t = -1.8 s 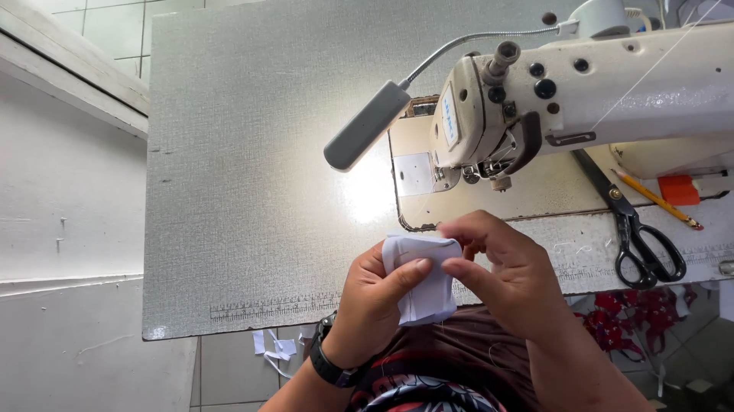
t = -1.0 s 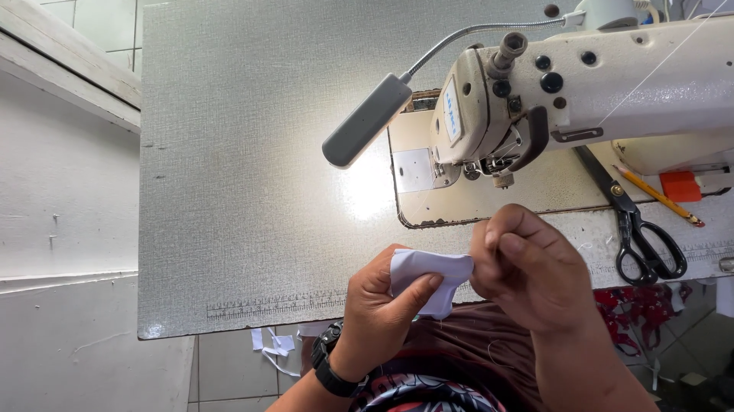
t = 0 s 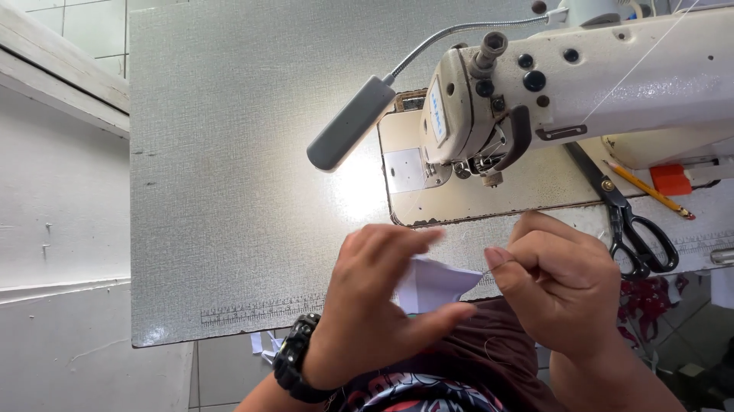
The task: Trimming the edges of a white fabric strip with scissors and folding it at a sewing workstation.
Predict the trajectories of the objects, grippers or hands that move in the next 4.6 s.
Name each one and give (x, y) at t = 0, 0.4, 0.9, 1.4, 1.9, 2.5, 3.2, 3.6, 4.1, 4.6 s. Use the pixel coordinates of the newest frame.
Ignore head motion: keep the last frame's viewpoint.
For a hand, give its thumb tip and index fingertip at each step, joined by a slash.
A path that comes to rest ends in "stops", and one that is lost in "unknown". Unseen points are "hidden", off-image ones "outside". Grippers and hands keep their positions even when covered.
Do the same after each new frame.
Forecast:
white fabric strip: (436, 286) (486, 288) (451, 310) (120, 327) (264, 240) (294, 260) (272, 226) (299, 198) (322, 200) (317, 201)
left hand: (467, 307)/(430, 250) (504, 294)/(457, 303) (451, 318)/(453, 306) (166, 247)/(158, 259) (399, 253)/(380, 250) (412, 274)/(396, 277) (421, 238)/(414, 228) (417, 238)/(410, 226) (439, 269)/(441, 237) (436, 282)/(445, 239)
right hand: (490, 248)/(510, 281) (503, 256)/(543, 296) (505, 263)/(542, 300) (343, 315)/(372, 311) (523, 358)/(521, 357) (430, 245)/(427, 212) (446, 242)/(450, 250) (443, 237)/(454, 247) (443, 214)/(456, 218) (454, 207)/(461, 211)

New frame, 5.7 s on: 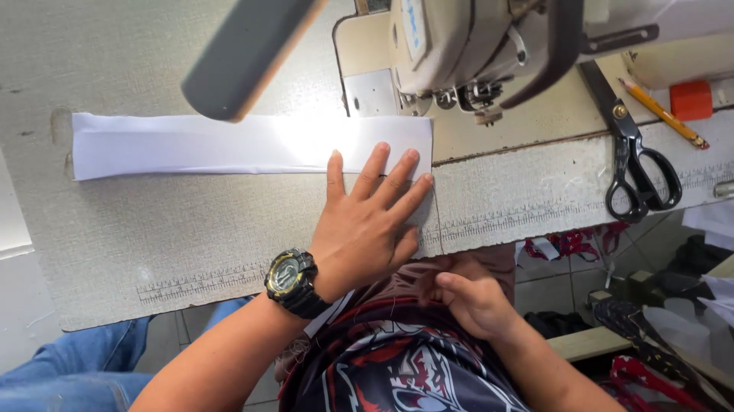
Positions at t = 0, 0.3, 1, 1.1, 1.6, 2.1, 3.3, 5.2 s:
white fabric strip: (255, 145) (253, 146) (254, 147) (247, 153) (240, 154) (249, 154) (215, 148) (213, 88)
left hand: (416, 232)/(428, 179) (419, 233)/(430, 179) (422, 238)/(428, 182) (422, 239)/(424, 181) (417, 224)/(414, 162) (416, 209)/(413, 147) (417, 211)/(413, 147) (406, 162)/(393, 99)
right hand: (440, 278)/(427, 267) (509, 281)/(486, 278) (466, 148)/(455, 137) (458, 141)/(428, 132) (441, 131)/(412, 108) (442, 126)/(414, 99) (506, 129)/(494, 112) (439, 134)/(411, 103)

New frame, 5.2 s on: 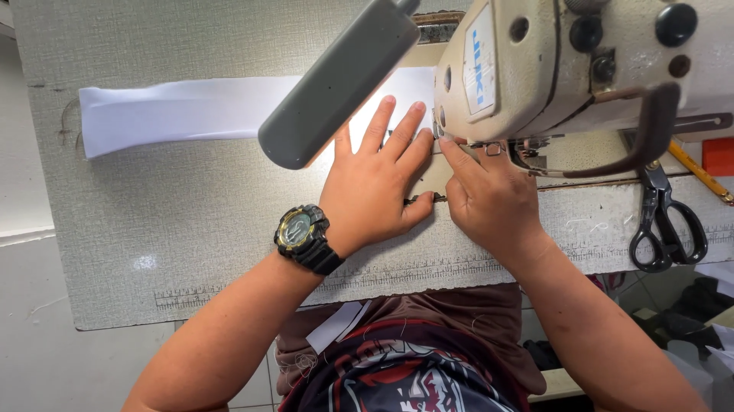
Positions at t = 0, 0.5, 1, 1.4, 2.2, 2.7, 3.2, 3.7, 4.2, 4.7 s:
white fabric strip: (252, 109) (254, 104) (248, 112) (356, 233) (385, 283) (410, 275) (407, 292) (417, 295) (436, 280) (420, 258)
left hand: (433, 196)/(427, 134) (431, 192)/(428, 129) (415, 193)/(414, 133) (384, 310)/(353, 240) outside/(404, 410) (396, 365)/(397, 326) outside/(422, 383) (413, 323)/(424, 277) (443, 177)/(457, 182) (438, 183)/(422, 188)
right hand: (468, 171)/(444, 139) (726, 216)/outside outside (462, 186)/(470, 137) (424, 192)/(415, 190) (427, 190)/(419, 188) (434, 241)/(409, 223) (443, 229)/(438, 227) (450, 300)/(448, 284) (461, 235)/(449, 227)

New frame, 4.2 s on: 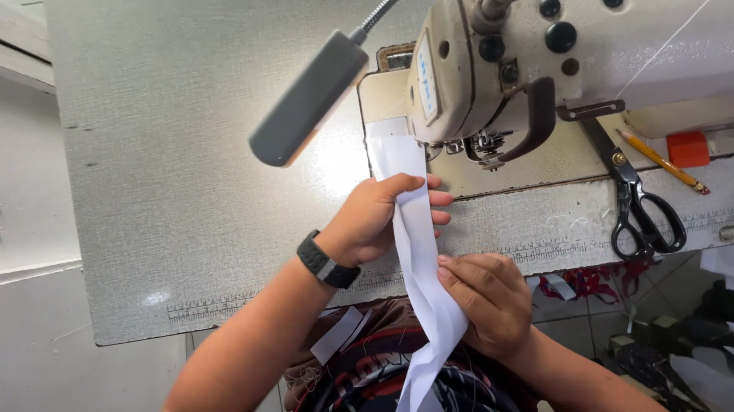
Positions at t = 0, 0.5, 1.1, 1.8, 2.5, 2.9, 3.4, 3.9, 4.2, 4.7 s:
white fabric strip: (424, 275) (409, 256) (424, 254) (429, 254) (424, 223) (397, 244) (411, 232) (428, 230) (425, 228) (426, 219)
left hand: (424, 181)/(439, 186) (422, 187)/(410, 194) (408, 203)/(390, 223) (425, 217)/(408, 164) (436, 279)/(395, 276) (430, 324)/(406, 342) (424, 286)/(412, 266) (432, 185)/(416, 189) (408, 187)/(377, 137) (439, 232)/(419, 181)
right hand: (437, 291)/(434, 276) (442, 230)/(430, 222) (446, 234)/(433, 228) (449, 234)/(433, 225) (433, 191)/(426, 188) (418, 236)/(404, 222) (440, 244)/(433, 235) (455, 259)/(447, 258) (458, 261)/(450, 255) (458, 257)/(449, 249)

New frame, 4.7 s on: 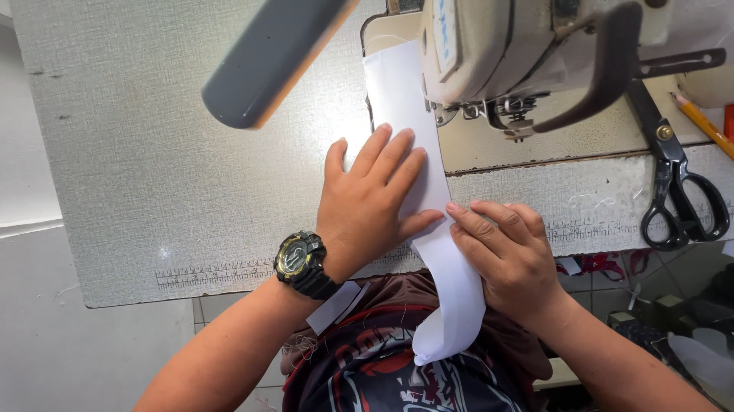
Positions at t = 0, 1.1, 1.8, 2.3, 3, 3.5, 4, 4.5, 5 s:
white fabric strip: (429, 197) (381, 151) (380, 176) (415, 138) (407, 132) (401, 100) (401, 83) (399, 74) (399, 62)
left hand: (442, 211)/(423, 152) (417, 322)/(411, 312) (407, 315)/(395, 302) (432, 166)/(434, 169) (440, 222)/(437, 189) (427, 191)/(429, 156) (429, 197)/(420, 163) (428, 203)/(419, 175) (420, 198)/(425, 178)
right hand: (461, 241)/(452, 231) (413, 175)/(409, 173) (430, 265)/(419, 250) (456, 298)/(442, 252) (465, 288)/(442, 257) (452, 251)/(433, 223) (453, 245)/(438, 212) (442, 237)/(435, 207) (435, 219)/(434, 189)

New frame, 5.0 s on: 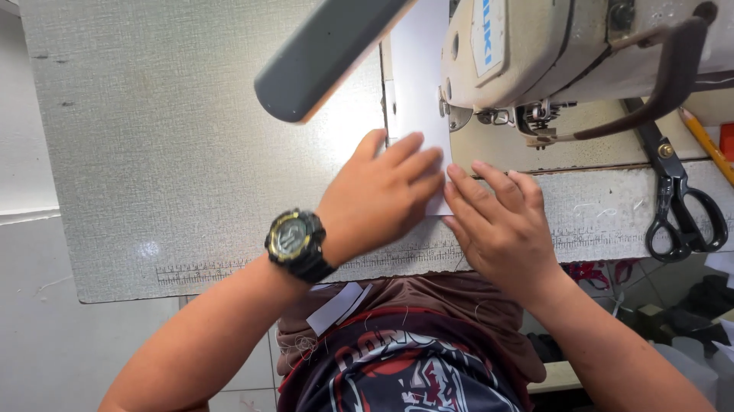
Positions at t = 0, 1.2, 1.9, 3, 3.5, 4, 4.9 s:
white fabric strip: (416, 59) (419, 46) (421, 36) (424, 37) outside outside (264, 155)
left hand: (430, 195)/(436, 175) (418, 197)/(434, 163) (424, 199)/(435, 166) (409, 134)/(423, 113) (407, 138)/(431, 109) outside (253, 198)/(203, 146)
right hand: (444, 216)/(444, 187) (457, 198)/(452, 175) (454, 203)/(470, 210) (588, 235)/(603, 219) unknown

